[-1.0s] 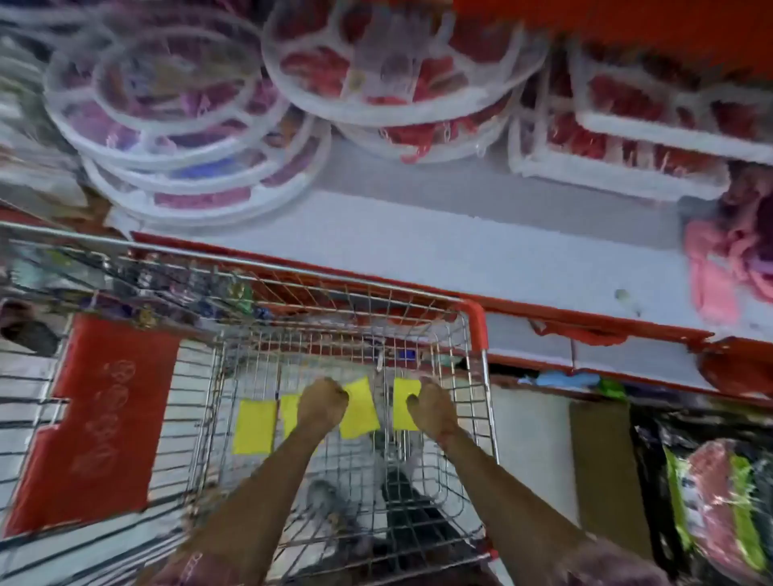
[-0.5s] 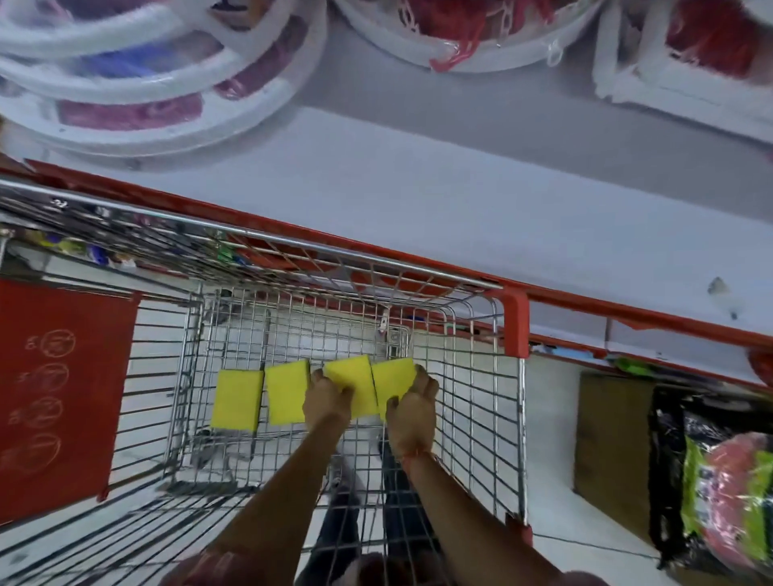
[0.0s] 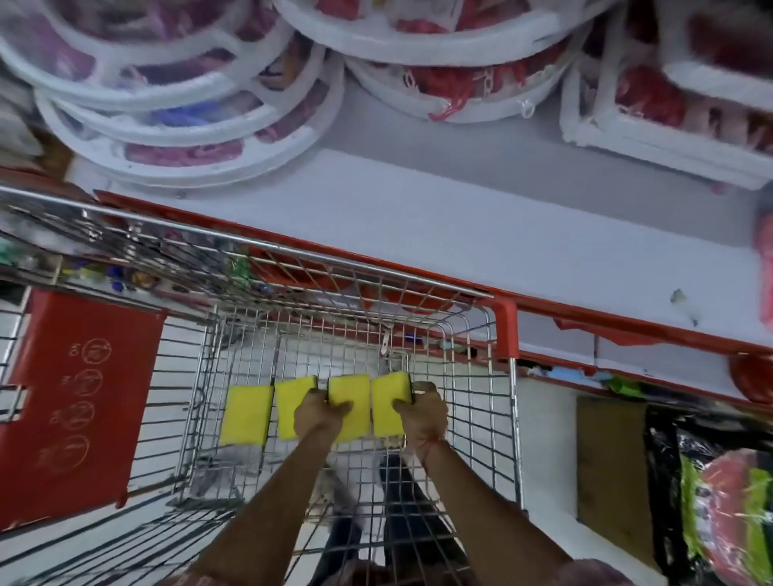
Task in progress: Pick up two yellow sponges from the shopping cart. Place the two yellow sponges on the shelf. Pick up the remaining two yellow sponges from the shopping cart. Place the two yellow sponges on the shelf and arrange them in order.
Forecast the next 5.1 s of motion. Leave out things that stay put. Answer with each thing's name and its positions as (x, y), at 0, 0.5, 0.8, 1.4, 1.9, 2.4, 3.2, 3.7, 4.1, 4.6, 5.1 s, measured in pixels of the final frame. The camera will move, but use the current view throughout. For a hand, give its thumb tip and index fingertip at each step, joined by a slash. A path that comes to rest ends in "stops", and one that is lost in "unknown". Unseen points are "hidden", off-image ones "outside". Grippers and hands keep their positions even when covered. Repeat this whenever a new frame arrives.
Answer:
yellow sponge: (350, 405) (354, 337) (408, 182) hidden outside outside stops
yellow sponge: (390, 402) (434, 344) (580, 212) hidden outside outside stops
yellow sponge: (246, 414) (246, 414) (246, 414) (246, 414) (246, 414) (246, 414) (246, 414) (255, 415) (263, 404) (272, 292) hidden
yellow sponge: (294, 405) (294, 405) (294, 405) (294, 405) (294, 405) (294, 405) (294, 405) (293, 408) (308, 399) (398, 301) hidden
left hand: (353, 399)/(330, 399) (350, 326)/(336, 326) (385, 157)/(369, 173) unknown
right hand: (391, 404)/(411, 389) (448, 349)/(452, 333) (624, 214)/(596, 195) unknown

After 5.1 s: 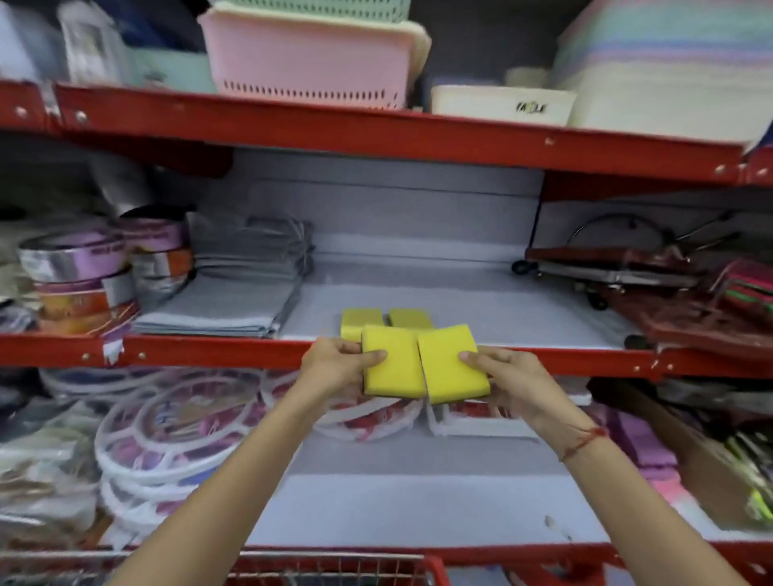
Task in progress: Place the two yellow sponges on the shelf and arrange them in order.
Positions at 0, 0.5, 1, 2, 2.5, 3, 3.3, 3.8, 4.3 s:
yellow sponge: (360, 321) (360, 321) (360, 321) (374, 322) stops
yellow sponge: (411, 319) (411, 319) (411, 319) (412, 326) (429, 327) stops
yellow sponge: (393, 361) (479, 304) (485, 321) (485, 321) (485, 321) (466, 327) (455, 328) (467, 331) (467, 331)
yellow sponge: (452, 364) (523, 310) (528, 326) (528, 326) (528, 326) (528, 326) (528, 326) (516, 327) (509, 326)
left hand: (387, 355)/(368, 356) (473, 296)/(448, 283) (449, 287)/(429, 284) (402, 326)/(391, 313) (413, 318)/(400, 299) (426, 328)/(419, 315) stops
right hand: (461, 357)/(458, 356) (525, 307)/(529, 304) (499, 291)/(510, 282) (420, 329)/(418, 320) (435, 309)/(432, 295) (465, 327)/(466, 336) (457, 328)/(455, 321) (518, 327)/(518, 327) (494, 328)/(493, 327)

